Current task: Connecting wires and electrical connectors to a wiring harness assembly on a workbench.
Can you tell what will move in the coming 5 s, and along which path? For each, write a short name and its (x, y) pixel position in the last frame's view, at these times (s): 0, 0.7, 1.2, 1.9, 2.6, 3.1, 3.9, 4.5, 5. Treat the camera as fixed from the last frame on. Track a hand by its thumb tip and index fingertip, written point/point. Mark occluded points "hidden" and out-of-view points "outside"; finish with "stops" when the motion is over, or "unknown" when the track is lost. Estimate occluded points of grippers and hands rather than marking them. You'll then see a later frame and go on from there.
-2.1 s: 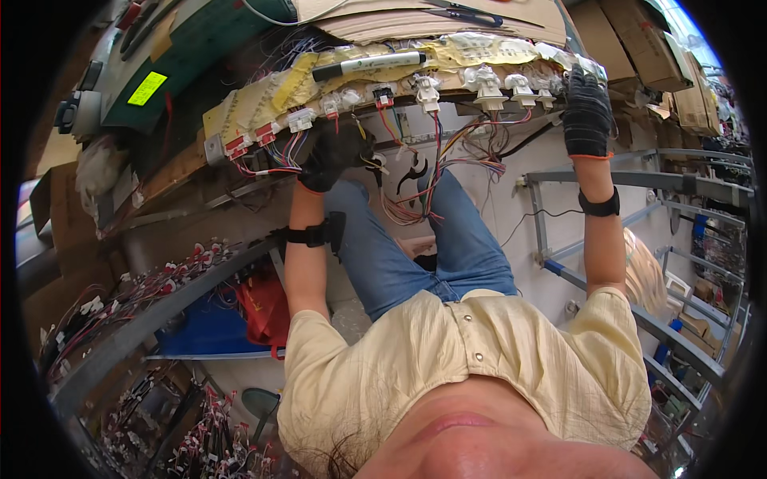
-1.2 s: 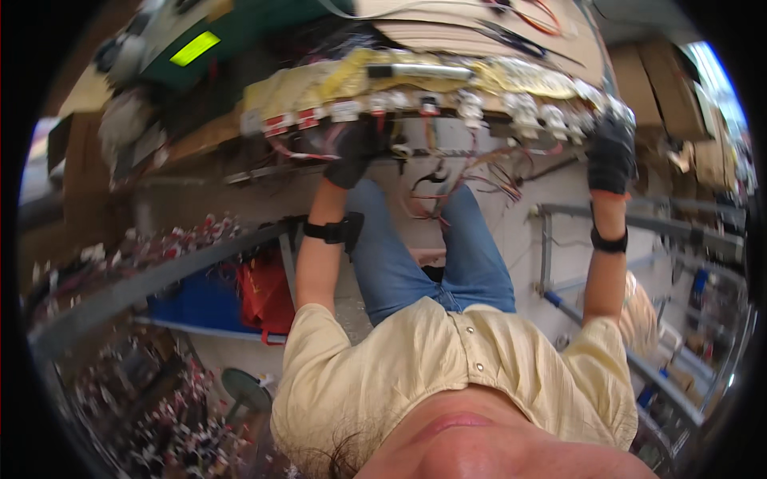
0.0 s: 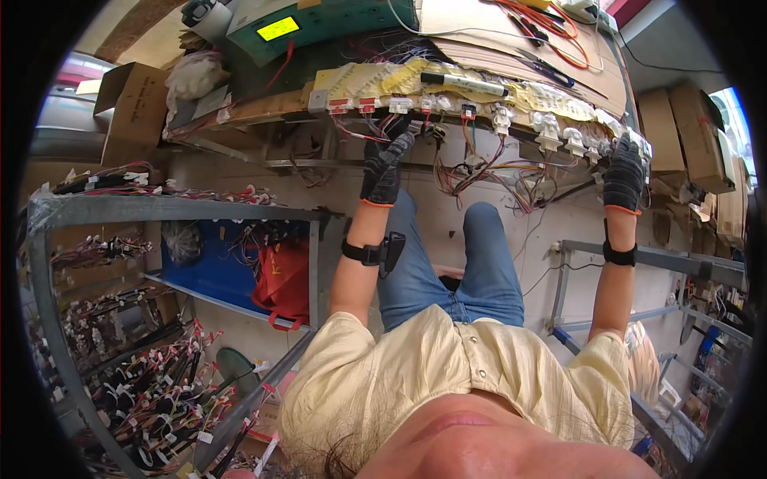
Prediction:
black and silver marker pen: (464, 83) (464, 83) (464, 83) outside (458, 9) stops
multicolored wiring harness with white connectors: (458, 170) (467, 169) (467, 169) (467, 169) (467, 169) (467, 169) (472, 168) (472, 171) (477, 167)
left hand: (403, 138)/(391, 113) (390, 120)/(388, 112) (384, 133)/(381, 124) (486, 0)/outside (425, 113)/(440, 76) (441, 141)/(459, 114) (466, 177)/(459, 135) (464, 176)/(452, 144) (474, 177)/(474, 138)
right hand: (622, 148)/(626, 132) (610, 151)/(623, 131) (615, 145)/(620, 133) (611, 146)/(614, 129) (609, 142)/(611, 128) (605, 153)/(619, 133) (620, 160)/(624, 133) stops

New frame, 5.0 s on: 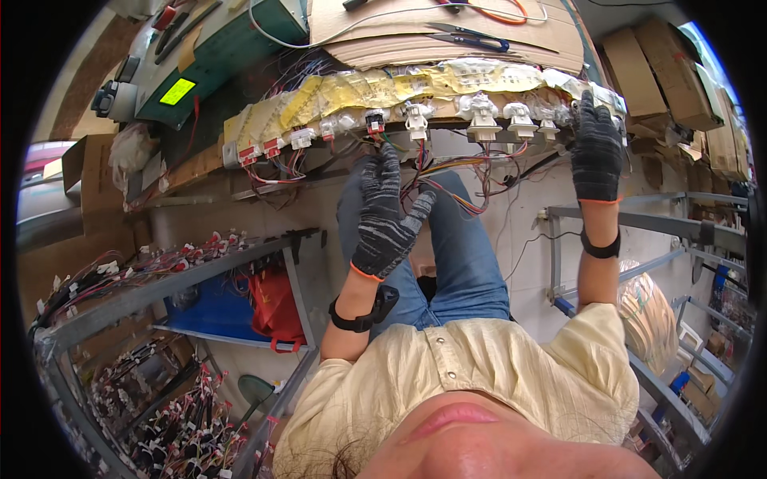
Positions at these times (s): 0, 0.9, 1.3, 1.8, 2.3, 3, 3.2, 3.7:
red-handled pick tool: hidden hidden hidden (471, 219) (472, 245) (465, 233) (456, 257) (458, 260)
multicolored wiring harness with white connectors: (416, 172) (413, 167) (413, 175) (413, 189) (418, 198) stops
left hand: (408, 190)/(394, 150) (386, 142)/(387, 137) (394, 180)/(392, 176) (421, 205)/(403, 176) (428, 217)/(407, 192) (416, 218)/(395, 198) (421, 216)/(399, 193) (422, 219)/(402, 197)
right hand: (588, 122)/(587, 95) (447, 2)/outside outside (463, 229)/(489, 202) (459, 254)/(475, 234) (461, 242)/(477, 216) (454, 264)/(465, 247) (459, 271)/(477, 242)

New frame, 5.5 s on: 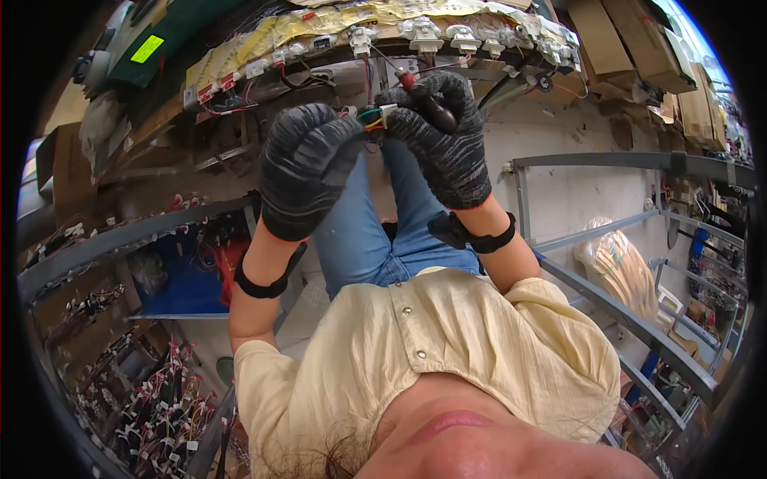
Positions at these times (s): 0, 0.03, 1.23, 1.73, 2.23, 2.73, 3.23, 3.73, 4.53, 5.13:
multicolored wiring harness with white connectors: (374, 119) (369, 119) (354, 164) (353, 165) (349, 163) (346, 168) (348, 167) (350, 166) (351, 168) (357, 170)
left hand: (341, 140)/(352, 129) (341, 139)/(349, 128) (343, 172)/(344, 161) (344, 173)/(343, 162) (340, 171)/(342, 161) (334, 174)/(326, 158) (329, 169)/(324, 155) (342, 172)/(338, 160) (345, 171)/(339, 162) (349, 178)/(345, 174)
right hand: (395, 119)/(416, 91) (391, 121)/(412, 91) (385, 168)/(394, 165) (382, 167)/(383, 163) (375, 167)/(376, 164) (373, 168)/(369, 163) (370, 170)/(376, 165) (372, 163)/(387, 160) (370, 157)/(381, 151) (378, 157)/(391, 148)

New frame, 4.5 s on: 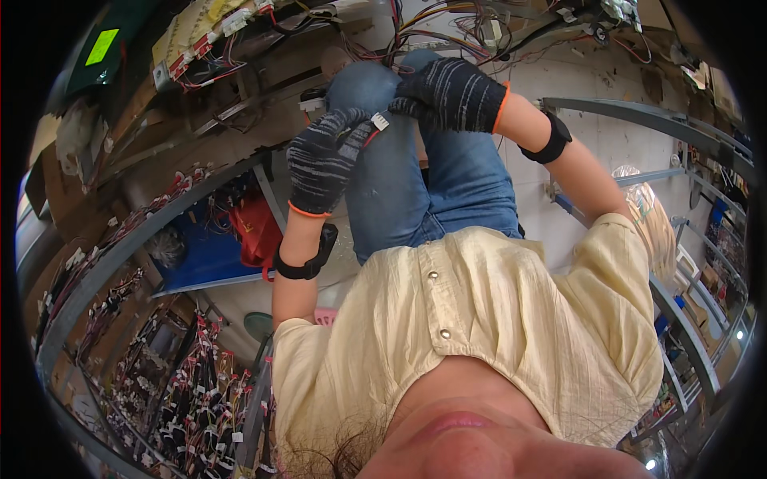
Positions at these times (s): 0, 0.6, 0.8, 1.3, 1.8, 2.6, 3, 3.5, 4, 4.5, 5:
red-handled pick tool: hidden hidden (422, 98) (435, 109) (435, 108) (434, 106) (446, 87) (456, 91) (452, 89) (466, 91) (469, 93)
multicolored wiring harness with white connectors: (376, 123) (383, 124) (380, 125) (389, 123) (387, 121) (387, 116) (377, 112) (378, 102) (393, 97) (402, 96) (406, 95)
left hand: (369, 128)/(360, 117) (373, 134)/(368, 129) (371, 130)/(366, 127) (361, 139)/(353, 130) (373, 135)/(367, 123) (368, 127)/(360, 119) (334, 110)/(338, 100) (321, 114)/(328, 94) (360, 107)/(360, 93) (370, 99)/(379, 77) (378, 93)/(386, 78)
right hand: (398, 108)/(409, 98) (406, 106)/(420, 94) (412, 116)/(415, 96) (407, 126)/(389, 104) (409, 118)/(385, 100) (403, 116)/(379, 96) (406, 111)/(394, 78) (415, 114)/(406, 79) (412, 112)/(397, 79) (417, 114)/(404, 76) (422, 114)/(410, 75)

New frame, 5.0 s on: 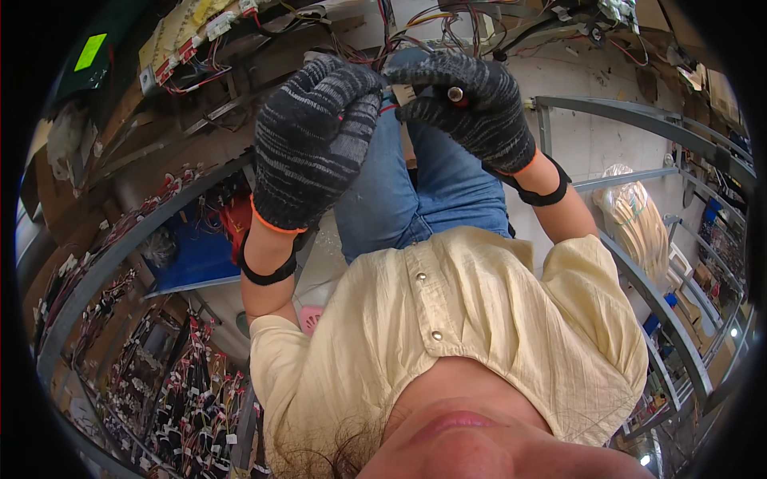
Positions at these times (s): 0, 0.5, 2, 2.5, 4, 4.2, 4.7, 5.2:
multicolored wiring harness with white connectors: (392, 99) (391, 97) (398, 86) (393, 98) (377, 132) (369, 124) (349, 122) (354, 127)
left hand: (364, 98)/(372, 82) (366, 99)/(369, 82) (371, 91)/(370, 71) (371, 113)/(367, 92) (366, 159)/(365, 145) (352, 147)/(351, 139) (341, 146)/(339, 136) (331, 145)/(331, 125)
right hand: (409, 118)/(396, 79) (406, 112)/(390, 74) (412, 108)/(403, 63) outside (396, 153)/(394, 133) (388, 145)/(382, 117) (376, 145)/(370, 122) (379, 141)/(371, 126)

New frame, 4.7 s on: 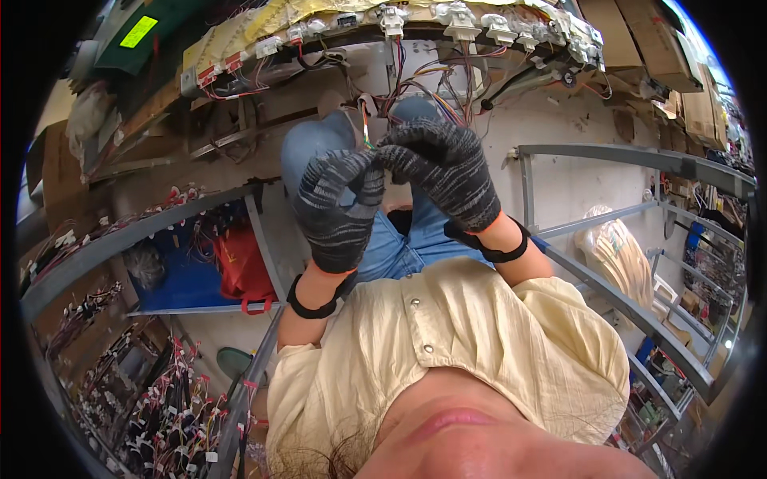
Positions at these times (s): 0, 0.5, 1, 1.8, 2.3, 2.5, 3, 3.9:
multicolored wiring harness with white connectors: (369, 144) (371, 148) (379, 149) (382, 146) (380, 147) (380, 145) (376, 156) (362, 65)
left hand: (360, 163)/(359, 155) (350, 163)/(351, 148) (362, 173)/(357, 158) (366, 170)/(359, 156) (365, 169)/(358, 156) (366, 168)/(358, 156) (358, 170)/(360, 158) (282, 141)/(281, 124)
right hand: (390, 164)/(386, 145) (392, 161)/(388, 147) (394, 161)/(390, 146) (397, 160)/(392, 146) (396, 157)/(392, 141) (395, 154)/(393, 141) (387, 156)/(385, 142) (351, 45)/(339, 48)

